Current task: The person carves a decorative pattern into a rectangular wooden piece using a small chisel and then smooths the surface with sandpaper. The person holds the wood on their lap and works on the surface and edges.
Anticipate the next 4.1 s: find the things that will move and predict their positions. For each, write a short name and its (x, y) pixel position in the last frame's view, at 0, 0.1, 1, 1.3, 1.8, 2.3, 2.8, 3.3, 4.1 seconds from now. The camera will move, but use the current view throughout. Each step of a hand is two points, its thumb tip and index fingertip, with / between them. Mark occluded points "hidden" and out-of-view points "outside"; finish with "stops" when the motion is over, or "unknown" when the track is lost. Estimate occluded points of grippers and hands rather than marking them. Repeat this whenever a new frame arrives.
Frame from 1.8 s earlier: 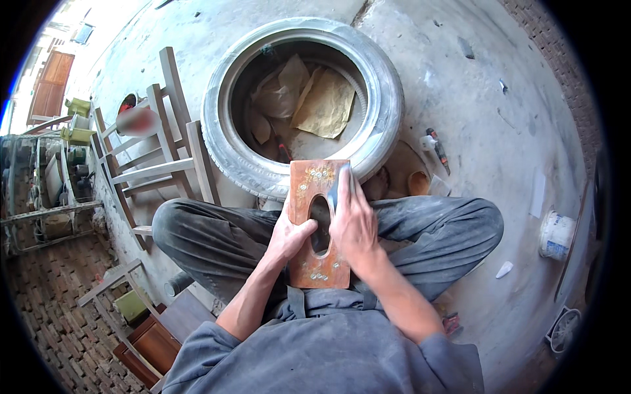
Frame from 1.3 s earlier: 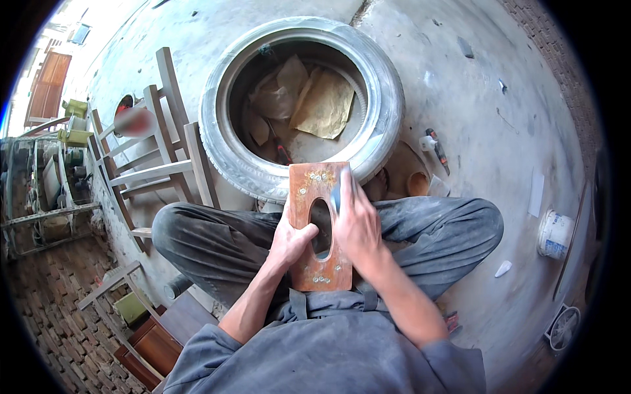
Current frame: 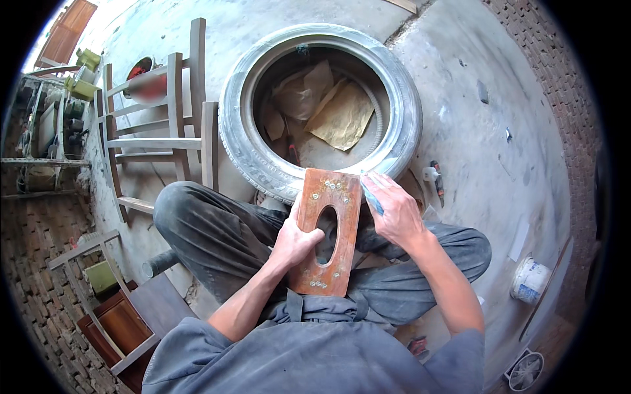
folded blue sandpaper: (374, 197) (365, 195) (362, 194) (360, 194) (326, 184) (340, 185) (362, 193) (315, 184) (314, 202)
left hand: (320, 233)/(303, 190) (322, 232)/(304, 190) (322, 234)/(302, 190) (323, 234)/(307, 190) (324, 234)/(309, 189) (324, 233)/(311, 189) (324, 234)/(308, 190) (333, 227)/(310, 186) (325, 226)/(306, 191)
right hand: (367, 204)/(365, 174) (359, 201)/(358, 171) (352, 199)/(351, 172) (354, 199)/(349, 172) (333, 193)/(322, 165) (344, 196)/(334, 167) (355, 197)/(351, 172) (314, 191)/(316, 161) (305, 213)/(314, 179)

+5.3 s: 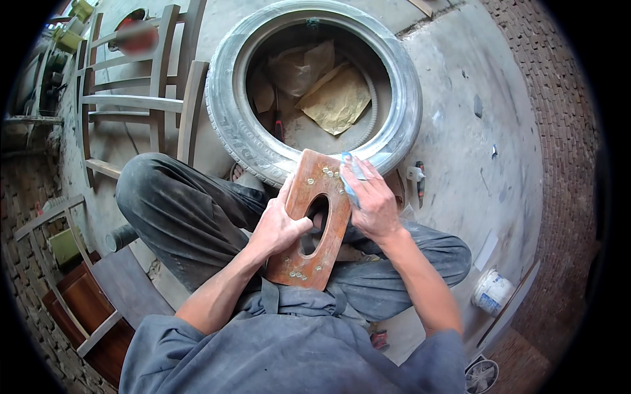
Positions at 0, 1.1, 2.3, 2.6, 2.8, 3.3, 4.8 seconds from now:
folded blue sandpaper: (351, 179) (345, 171) (342, 169) (329, 176) (331, 170) (330, 178) (403, 162)
right hand: (355, 196)/(348, 167) (344, 190)/(335, 159) (343, 188)/(329, 157) (336, 203)/(322, 166) (338, 193)/(321, 159) (331, 194)/(332, 157) (397, 166)/(408, 141)

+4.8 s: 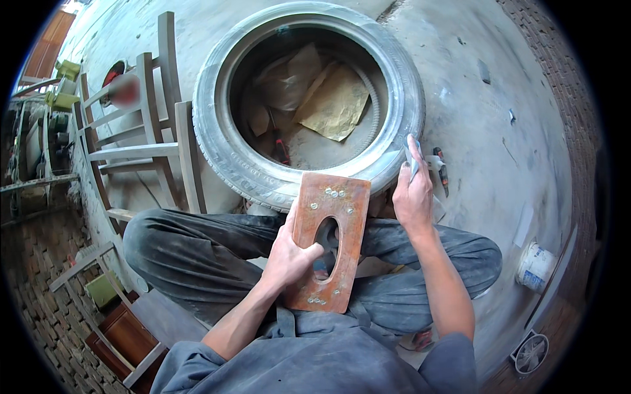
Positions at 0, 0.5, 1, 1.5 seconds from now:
folded blue sandpaper: (412, 160) (392, 132) (368, 213) (353, 213)
right hand: (405, 165)/(413, 134) (392, 135)/(401, 111) (366, 239)/(377, 200) (347, 222)/(369, 185)

